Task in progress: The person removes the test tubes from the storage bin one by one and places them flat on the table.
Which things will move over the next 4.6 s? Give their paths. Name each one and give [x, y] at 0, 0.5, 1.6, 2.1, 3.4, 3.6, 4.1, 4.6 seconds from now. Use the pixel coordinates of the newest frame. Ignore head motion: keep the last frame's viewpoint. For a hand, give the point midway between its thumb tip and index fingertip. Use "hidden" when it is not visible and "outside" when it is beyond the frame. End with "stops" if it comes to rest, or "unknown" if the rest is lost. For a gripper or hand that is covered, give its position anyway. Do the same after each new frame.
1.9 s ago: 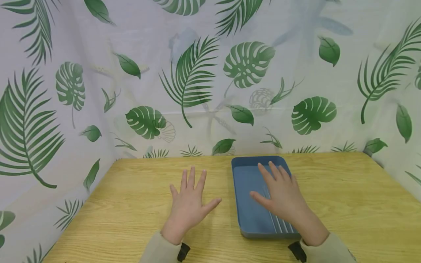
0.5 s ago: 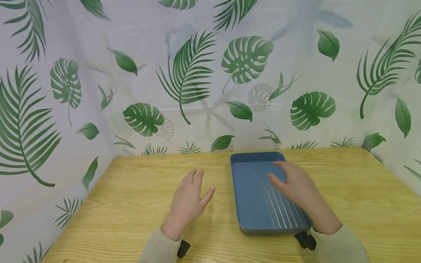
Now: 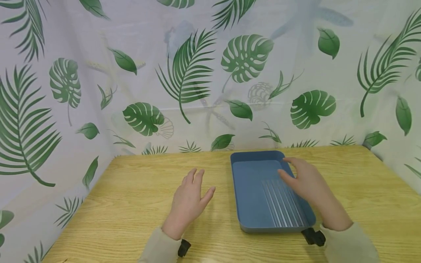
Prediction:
left hand: [216, 174] [216, 175] [229, 184] [240, 194] [244, 200] [244, 200] unknown
right hand: [282, 162] [288, 161] [292, 165] [291, 171] [294, 181] [294, 181] [294, 181] [292, 177]

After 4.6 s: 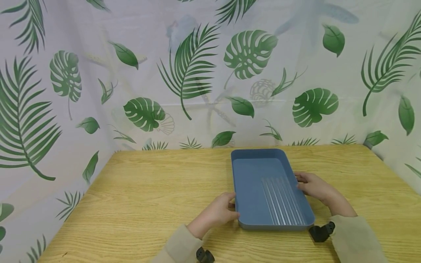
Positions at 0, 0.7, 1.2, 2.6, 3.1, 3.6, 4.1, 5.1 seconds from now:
left hand: [244, 197] [240, 190] [239, 187] [268, 182] [271, 188] [271, 188] [273, 188] [275, 194]

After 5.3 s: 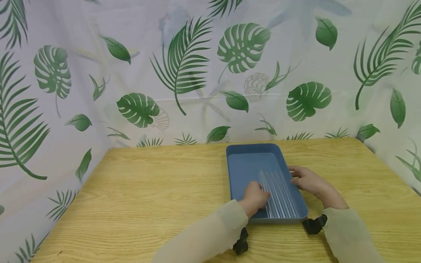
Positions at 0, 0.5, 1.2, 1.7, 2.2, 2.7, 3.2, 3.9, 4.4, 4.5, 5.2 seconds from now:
clear glass test tube: [266, 194] [265, 192] [256, 185] [238, 178] [219, 181] [213, 183] [212, 183] [214, 188] stops
left hand: [269, 187] [267, 184] [259, 176] [243, 170] [225, 172] [219, 173] [219, 174] [220, 179] stops

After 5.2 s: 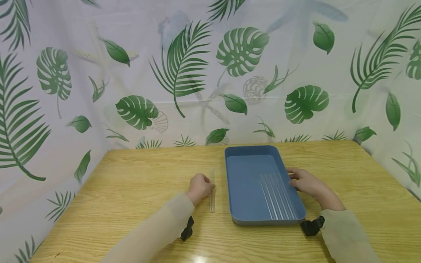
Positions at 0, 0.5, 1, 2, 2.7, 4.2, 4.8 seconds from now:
left hand: [219, 180] [219, 179] [219, 179] [219, 179] [222, 167] [252, 166] [260, 177]

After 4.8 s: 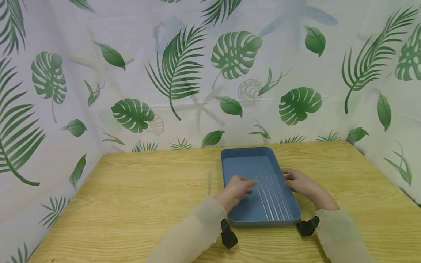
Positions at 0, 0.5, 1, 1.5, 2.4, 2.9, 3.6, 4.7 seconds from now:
clear glass test tube: [262, 197] [262, 197] [262, 197] [263, 197] [265, 196] [265, 195] [258, 187] [222, 181]
left hand: [256, 178] [260, 181] [263, 181] [262, 181] [266, 188] [266, 188] [260, 178] [228, 173]

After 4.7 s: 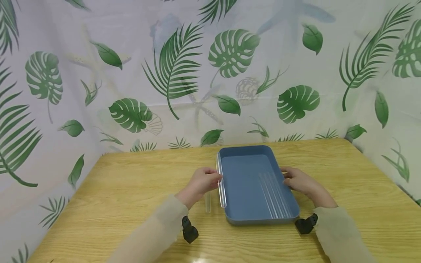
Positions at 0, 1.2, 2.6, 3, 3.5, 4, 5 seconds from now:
clear glass test tube: [220, 180] [196, 189] stops
left hand: [227, 172] [204, 181] stops

